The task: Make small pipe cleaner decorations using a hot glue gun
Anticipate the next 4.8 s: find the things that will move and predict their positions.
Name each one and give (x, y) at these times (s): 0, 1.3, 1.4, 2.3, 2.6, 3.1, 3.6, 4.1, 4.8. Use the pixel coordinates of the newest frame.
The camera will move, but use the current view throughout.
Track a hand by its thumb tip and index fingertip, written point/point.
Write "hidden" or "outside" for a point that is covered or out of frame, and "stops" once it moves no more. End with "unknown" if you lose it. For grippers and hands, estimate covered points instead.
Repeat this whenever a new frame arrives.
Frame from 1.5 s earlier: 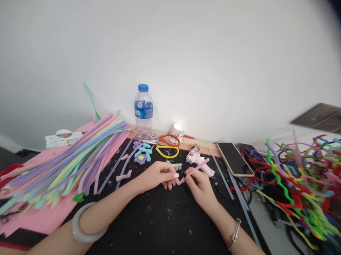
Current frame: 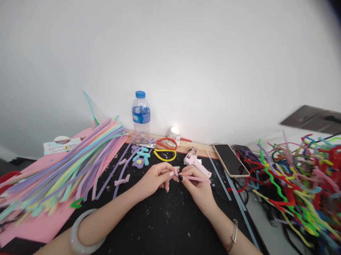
right hand: (181, 176)/(181, 179) (181, 173)/(180, 175) (181, 173)/(181, 175) (181, 178)/(179, 187) (182, 179)/(181, 188) (182, 180)/(180, 188) (183, 179)/(180, 186) (183, 179)/(179, 185) (184, 171)/(183, 181)

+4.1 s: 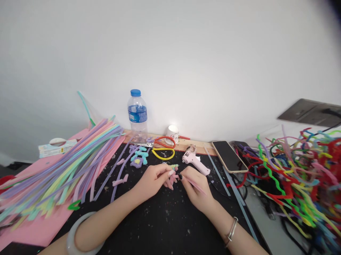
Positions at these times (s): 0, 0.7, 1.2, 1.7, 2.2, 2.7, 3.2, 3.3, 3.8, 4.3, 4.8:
pink pipe cleaner: (183, 177) (183, 171) (184, 175) (185, 173) (183, 176) (183, 178) (183, 177) (183, 177) (184, 175) (182, 181) (175, 178)
left hand: (174, 171)/(176, 178) (175, 170)/(175, 179) (175, 173)/(175, 183) (176, 173)/(176, 182) (175, 173)/(174, 182) (175, 172)/(175, 181) (176, 174)/(176, 179) (175, 174)/(175, 180) (174, 169)/(176, 170) (175, 169)/(174, 179) (174, 169)/(173, 174)
right hand: (182, 177)/(178, 183) (183, 169)/(182, 179) (178, 175)/(179, 183) (180, 172)/(185, 180) (179, 177)/(178, 182) (180, 176)/(181, 185) (180, 176)/(182, 183) (180, 176)/(180, 184) (182, 175)/(179, 178) (180, 179)/(172, 174) (181, 175)/(174, 167)

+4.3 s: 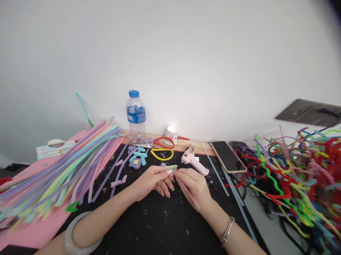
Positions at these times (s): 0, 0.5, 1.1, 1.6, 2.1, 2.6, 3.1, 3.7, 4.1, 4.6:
pink pipe cleaner: (180, 182) (173, 179) (173, 173) (178, 179) (174, 189) (172, 188) (170, 182) (167, 172) (165, 170) (166, 174)
pale pink hot glue gun: (193, 160) (193, 160) (193, 160) (193, 160) (193, 160) (193, 160) (193, 160) (193, 160) (193, 159) (203, 156)
left hand: (173, 170)/(173, 180) (172, 169)/(172, 175) (170, 169)/(173, 171) (176, 178)/(177, 185) (174, 174)/(174, 181) (173, 173)/(173, 181) (172, 170)/(172, 180) (169, 163)/(168, 173) (167, 160)/(167, 171) (167, 163)/(168, 171)
right hand: (178, 180)/(171, 175) (179, 176)/(173, 167) (175, 180)/(175, 183) (181, 171)/(183, 184) (180, 174)/(180, 183) (180, 175)/(179, 185) (179, 175)/(179, 184) (183, 169)/(181, 166) (192, 165)/(196, 153) (199, 162)/(199, 157)

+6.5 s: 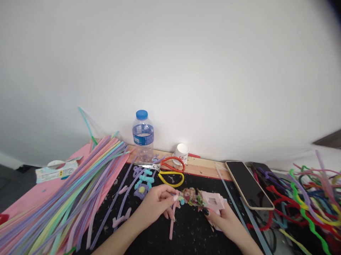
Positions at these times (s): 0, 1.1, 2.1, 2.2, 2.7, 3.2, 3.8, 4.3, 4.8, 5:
pink pipe cleaner: (174, 210) (173, 212) (177, 211) (179, 212) (178, 210) (179, 210) (178, 211) (179, 213) (183, 221) (184, 220)
pale pink hot glue gun: (208, 202) (208, 200) (203, 185) (206, 189) stops
left hand: (177, 194)/(177, 196) (177, 199)/(177, 197) (180, 200)/(179, 199) (181, 201)/(181, 200) (181, 201)/(179, 197) (178, 196)/(178, 200) (179, 197)/(179, 202) (177, 196)/(177, 202) (184, 205)/(184, 212) (184, 203)/(184, 210)
right hand: (204, 208)/(203, 201) (204, 208)/(203, 205) (206, 206)/(204, 192) (201, 218)/(195, 211) (187, 228)/(184, 224) (187, 228)/(183, 232) (188, 232)/(178, 233) (186, 235)/(176, 233) (188, 232)/(180, 229) (192, 232)/(182, 228)

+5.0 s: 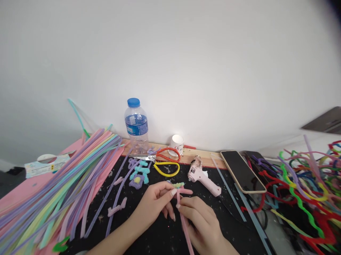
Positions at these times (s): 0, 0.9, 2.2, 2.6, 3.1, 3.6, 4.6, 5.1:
pink pipe cleaner: (179, 204) (179, 202) (191, 200) (191, 204) (191, 203) (191, 203) (194, 202) (195, 202)
left hand: (179, 189)/(179, 196) (177, 189)/(179, 199) (182, 207)/(182, 220) (180, 211)/(180, 223) (179, 207)/(183, 217) (181, 206)/(182, 218) (179, 202)/(183, 207) (175, 191)/(173, 200)
right hand: (186, 215)/(176, 211) (187, 216)/(180, 211) (187, 202)/(188, 206) (187, 201)/(191, 212) (189, 198)/(193, 208) (187, 197)/(192, 210) (190, 198)/(189, 205) (193, 200)/(189, 203)

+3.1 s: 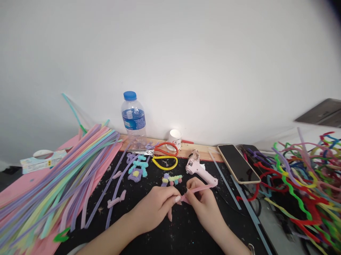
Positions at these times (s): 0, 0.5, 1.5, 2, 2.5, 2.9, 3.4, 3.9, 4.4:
left hand: (178, 196)/(181, 206) (179, 196)/(181, 207) (177, 192)/(181, 197) (173, 182)/(171, 191) (170, 176)/(172, 194) (175, 182)/(176, 192) (177, 192)/(164, 194) (166, 172)/(172, 182) (174, 186)/(164, 191)

